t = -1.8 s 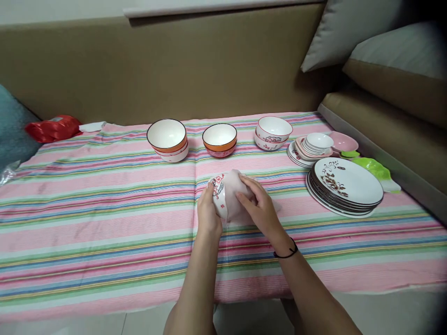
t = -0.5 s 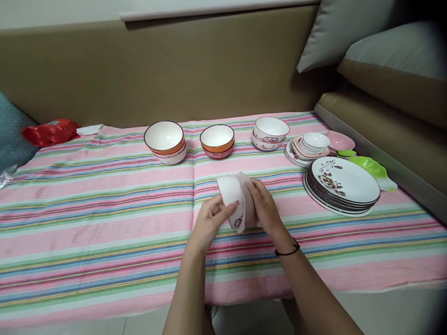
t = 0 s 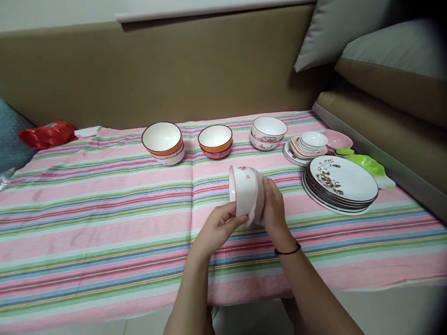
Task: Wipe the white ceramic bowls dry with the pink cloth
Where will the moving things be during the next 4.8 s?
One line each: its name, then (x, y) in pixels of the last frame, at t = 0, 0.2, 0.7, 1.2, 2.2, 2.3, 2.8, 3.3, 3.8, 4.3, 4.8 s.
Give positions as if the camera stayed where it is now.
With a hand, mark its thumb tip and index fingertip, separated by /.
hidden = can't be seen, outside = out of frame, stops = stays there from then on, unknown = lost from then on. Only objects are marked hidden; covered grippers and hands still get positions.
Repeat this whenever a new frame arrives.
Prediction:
white bowl with red rim and cartoon print: (243, 193) (230, 196) (236, 191) (228, 198) (214, 194) (214, 194) (211, 196) (207, 196) stops
pale pink cloth: (259, 198) (248, 197) (249, 196) (245, 198) (233, 195) (231, 194) (225, 203) (227, 205) (227, 203) (225, 205) (233, 202)
left hand: (251, 216)/(253, 220) (235, 203)/(237, 202) (241, 209)/(243, 216) (225, 194)/(231, 193) (189, 194)/(200, 179) (187, 195)/(199, 179) (193, 192)/(206, 180) (187, 192)/(201, 180) (187, 192)/(200, 180) (183, 190)/(194, 179) (191, 191)/(196, 182)
right hand: (264, 179)/(254, 182) (254, 186)/(249, 177) (258, 180)/(249, 178) (250, 186)/(247, 181) (243, 199)/(235, 184) (243, 201)/(233, 186) (225, 210)/(221, 183) (221, 217)/(220, 188) (220, 224)/(218, 191) (225, 227)/(218, 198) (228, 213)/(224, 186)

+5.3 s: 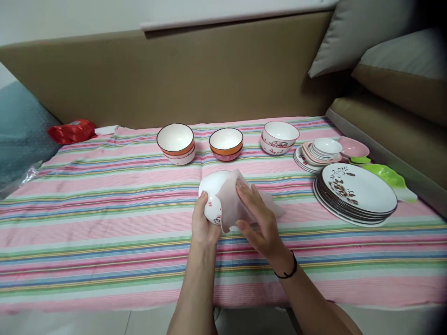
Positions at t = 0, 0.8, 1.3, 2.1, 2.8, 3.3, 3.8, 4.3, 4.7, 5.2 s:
white bowl with red rim and cartoon print: (217, 197) (215, 198) (216, 198) (220, 199) (222, 200) (231, 207) (229, 211) stops
pale pink cloth: (239, 201) (240, 204) (238, 206) (242, 207) (246, 207) (247, 205) (246, 210) (250, 210) (245, 213) (244, 213)
left hand: (205, 189)/(212, 182) (199, 190)/(211, 180) (199, 191)/(211, 180) (205, 190)/(216, 183) (207, 192)/(214, 182) (221, 194)/(228, 191) (214, 202)/(216, 205) (239, 206)/(237, 189) (242, 208)/(235, 188) (248, 216)/(228, 185)
right hand: (234, 222)/(235, 188) (235, 220)/(233, 194) (249, 204)/(248, 183) (240, 208)/(240, 191) (243, 211)/(236, 186) (237, 203)/(247, 178) (220, 216)/(231, 188) (225, 217)/(236, 180) (244, 206)/(243, 189) (246, 204)/(241, 197)

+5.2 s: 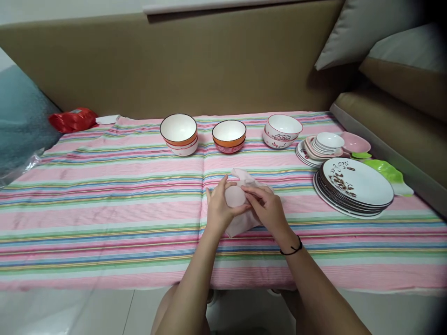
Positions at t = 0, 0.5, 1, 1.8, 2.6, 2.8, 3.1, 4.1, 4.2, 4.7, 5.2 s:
left hand: (249, 205)/(230, 175) (243, 206)/(229, 175) (242, 209)/(221, 173) (246, 205)/(236, 183) (244, 205)/(236, 185) (244, 204)/(236, 184) (240, 204)/(236, 184) stops
right hand: (247, 194)/(242, 188) (233, 199)/(236, 176) (225, 206)/(240, 172) (246, 195)/(233, 181) (242, 198)/(241, 181) (239, 202)/(240, 182) (232, 208)/(230, 193) (229, 207)/(227, 197) (231, 206)/(227, 199) (233, 204)/(229, 197) (232, 204)/(230, 191)

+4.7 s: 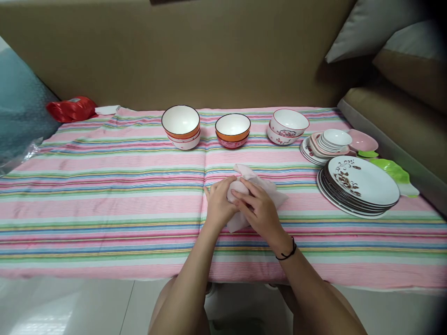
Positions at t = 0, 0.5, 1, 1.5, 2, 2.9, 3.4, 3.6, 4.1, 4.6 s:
white bowl with red rim and cartoon print: (237, 196) (236, 196) (236, 195) (231, 197) (230, 198) (244, 192) (254, 196) (257, 194) (255, 189) (228, 182)
pale pink cloth: (251, 195) (250, 195) (248, 197) (252, 193) (251, 194) (254, 186) (265, 182) (276, 180) (288, 180) (235, 183)
left hand: (238, 198)/(237, 179) (240, 199)/(237, 179) (247, 203)/(235, 174) (208, 197)/(212, 194) (217, 198)/(217, 197) (261, 203)/(264, 190) (239, 194)/(233, 193) (254, 197)/(244, 194) (243, 185)/(240, 182) (213, 175)/(211, 169)
right hand: (235, 199)/(230, 192) (234, 199)/(232, 186) (245, 190)/(241, 176) (224, 194)/(221, 185) (225, 198)/(221, 184) (256, 182)/(244, 170) (270, 186)/(264, 172) (275, 180)/(271, 171) (306, 172)/(296, 157) (241, 193)/(229, 181)

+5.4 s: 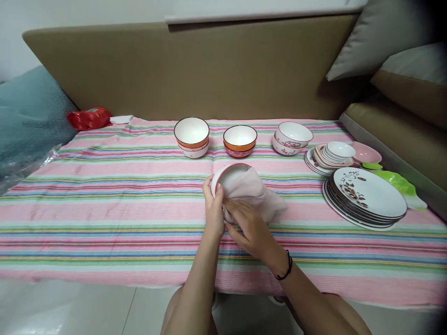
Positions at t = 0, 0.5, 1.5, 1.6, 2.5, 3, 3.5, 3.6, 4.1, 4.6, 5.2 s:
white bowl with red rim and cartoon print: (233, 189) (234, 193) (231, 192) (234, 194) (242, 205) (249, 217) (238, 201) (238, 202) (233, 200) (228, 199) (235, 195)
pale pink cloth: (251, 194) (255, 198) (254, 197) (258, 198) (255, 194) (249, 195) (257, 196) (259, 199) (253, 198) (254, 199) (250, 209)
left hand: (219, 183)/(214, 175) (221, 181)/(218, 177) (218, 179)/(218, 176) (222, 180)/(222, 176) (229, 214)/(234, 185) (235, 219)/(248, 193) (226, 205)/(229, 185) (226, 205)/(227, 185) unknown
right hand: (226, 225)/(217, 204) (237, 217)/(227, 202) (240, 207)/(231, 201) (237, 207)/(230, 203) (257, 188)/(250, 181) (252, 194)/(239, 186) (249, 201)/(241, 187) (246, 202)/(235, 187) (225, 214)/(226, 201) (238, 218)/(229, 205) (238, 207)/(245, 217)

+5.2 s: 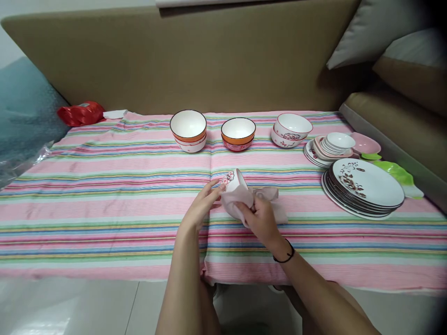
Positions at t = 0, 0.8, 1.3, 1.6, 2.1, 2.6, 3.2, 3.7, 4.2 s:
white bowl with red rim and cartoon print: (234, 189) (227, 190) (235, 191) (235, 189) (240, 180) (236, 181) (233, 190) (243, 187) (231, 191)
pale pink cloth: (249, 202) (253, 202) (254, 202) (255, 202) (252, 202) (257, 201) (258, 200) (258, 207) (260, 190)
left hand: (225, 183)/(224, 179) (212, 172)/(225, 179) (220, 172)/(232, 178) (222, 170)/(232, 176) (211, 173)/(231, 175) unknown
right hand: (237, 201)/(244, 210) (232, 219)/(226, 206) (240, 222)/(225, 209) (240, 219)/(224, 206) (246, 206)/(238, 203) (240, 212)/(228, 195) (241, 221)/(227, 204) (230, 233)/(231, 196) (244, 207)/(233, 198)

